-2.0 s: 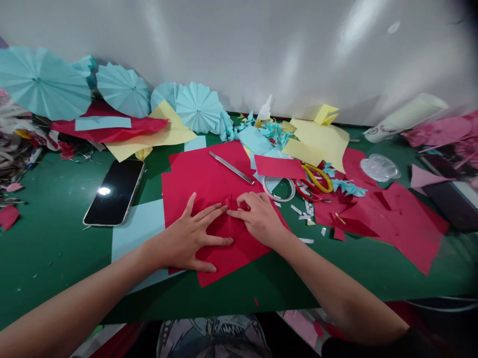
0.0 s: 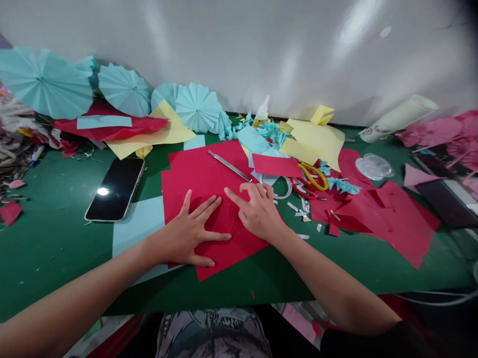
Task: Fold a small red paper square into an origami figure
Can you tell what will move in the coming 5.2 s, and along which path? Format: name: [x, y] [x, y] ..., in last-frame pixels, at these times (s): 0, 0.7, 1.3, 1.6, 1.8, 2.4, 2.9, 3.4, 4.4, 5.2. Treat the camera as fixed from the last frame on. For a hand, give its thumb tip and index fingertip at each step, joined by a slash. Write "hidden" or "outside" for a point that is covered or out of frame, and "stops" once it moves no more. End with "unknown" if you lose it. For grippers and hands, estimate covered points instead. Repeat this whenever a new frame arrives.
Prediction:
left hand: [217, 264]/[233, 237] [215, 262]/[232, 237] [217, 263]/[227, 215] [217, 262]/[230, 221] [216, 260]/[233, 230] unknown
right hand: [240, 206]/[226, 193] [229, 213]/[227, 207] [223, 229]/[228, 206] [223, 241]/[228, 205] [226, 219]/[227, 200] [242, 193]/[242, 188] [237, 211]/[234, 198] [231, 215]/[233, 210] [226, 219]/[226, 212] [221, 234]/[226, 206]

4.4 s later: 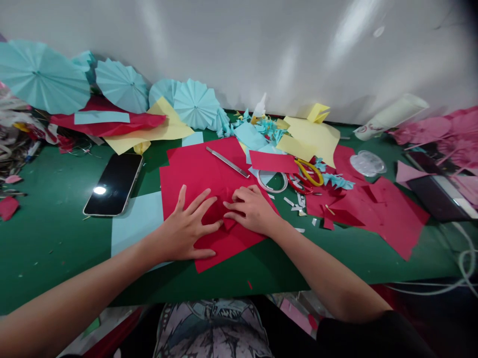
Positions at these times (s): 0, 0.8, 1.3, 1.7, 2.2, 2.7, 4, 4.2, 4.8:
left hand: [218, 253]/[222, 225] [219, 250]/[225, 215] [216, 253]/[228, 228] [216, 256]/[230, 233] [215, 255]/[232, 231] [216, 254]/[227, 214] [226, 248]/[222, 220] [227, 249]/[221, 220] [224, 239]/[223, 220]
right hand: [224, 213]/[224, 207] [219, 228]/[224, 202] [221, 217]/[223, 189] [228, 204]/[228, 182] [244, 186]/[241, 200] [238, 211]/[239, 203] [229, 207]/[235, 208] [228, 205]/[235, 207] [222, 205]/[233, 205]

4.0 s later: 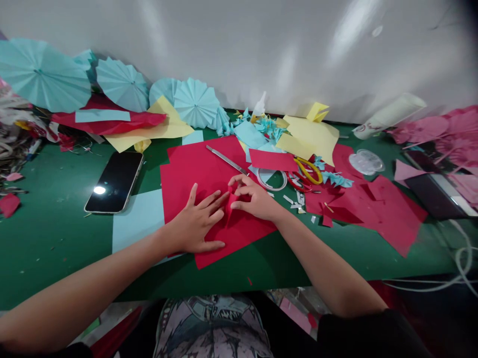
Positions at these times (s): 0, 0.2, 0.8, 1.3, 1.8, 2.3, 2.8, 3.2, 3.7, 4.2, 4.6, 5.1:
left hand: [226, 245]/[222, 218] [227, 245]/[221, 218] [224, 236]/[223, 217] [219, 239]/[231, 216] [213, 244]/[232, 225] [210, 247]/[234, 228] [213, 249]/[233, 229] [215, 251]/[231, 230] [215, 251]/[232, 231] [215, 253]/[231, 227] [215, 253]/[231, 228] [216, 249]/[231, 228]

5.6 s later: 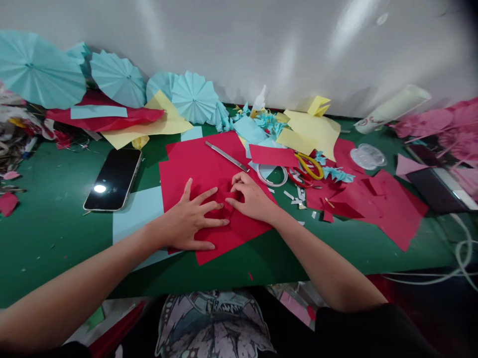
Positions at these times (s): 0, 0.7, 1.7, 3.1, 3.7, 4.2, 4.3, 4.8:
left hand: [217, 248]/[229, 224] [216, 248]/[229, 224] [216, 247]/[230, 223] [217, 226]/[222, 206] [212, 233]/[228, 220] [207, 238]/[222, 235] [207, 239]/[222, 236] [208, 242]/[230, 228]
right hand: [227, 199]/[234, 198] [229, 204]/[237, 195] [230, 202]/[226, 201] [230, 205]/[235, 192] [233, 211]/[224, 199] [236, 215]/[230, 208] [236, 214]/[230, 209] [226, 205]/[229, 200]

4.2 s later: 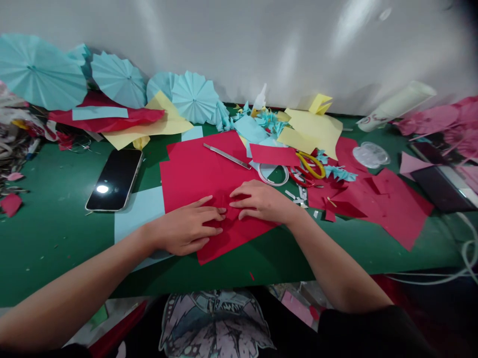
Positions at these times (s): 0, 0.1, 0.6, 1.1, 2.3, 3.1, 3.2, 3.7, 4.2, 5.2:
small folded red origami paper: [227, 209] [227, 209] [226, 210] [227, 209] [228, 209] [229, 211] [231, 211] [230, 209] [226, 203] [231, 193]
left hand: [208, 238]/[223, 235] [208, 239]/[223, 235] [209, 242]/[231, 228] [210, 243]/[225, 229] [211, 247]/[222, 238] [216, 235]/[225, 229] [217, 236]/[227, 229] [222, 235]/[228, 217] [210, 203]/[212, 203] [235, 200]/[227, 203]
right hand: [237, 215]/[230, 208] [237, 214]/[231, 209] [226, 205]/[230, 200] [227, 200]/[225, 196] [232, 212]/[231, 201] [226, 200]/[229, 194] [229, 199]/[229, 194] [235, 203]/[232, 202] [248, 179]/[241, 180] [237, 199]/[236, 196]

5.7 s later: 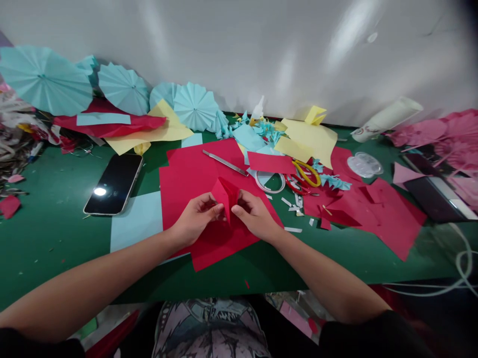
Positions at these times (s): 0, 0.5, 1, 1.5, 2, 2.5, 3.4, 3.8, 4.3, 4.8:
small folded red origami paper: [226, 198] [226, 198] [231, 195] [230, 195] [232, 196] [230, 196] [229, 200] [232, 206] [233, 210] [236, 206]
left hand: [227, 204]/[221, 208] [228, 207]/[222, 209] [227, 211]/[219, 208] [230, 216]/[220, 207] [226, 210]/[222, 208] [223, 209]/[211, 194] [223, 210]/[223, 210] [228, 219]/[229, 222] [231, 224]/[230, 226] [229, 215]/[220, 227]
right hand: [229, 205]/[229, 207] [228, 207]/[230, 210] [230, 204]/[232, 210] [230, 207]/[231, 211] [223, 214]/[230, 207] [227, 209]/[229, 211] [226, 209]/[228, 208] [223, 211]/[224, 205] [229, 205]/[231, 206] [245, 184]/[250, 199]

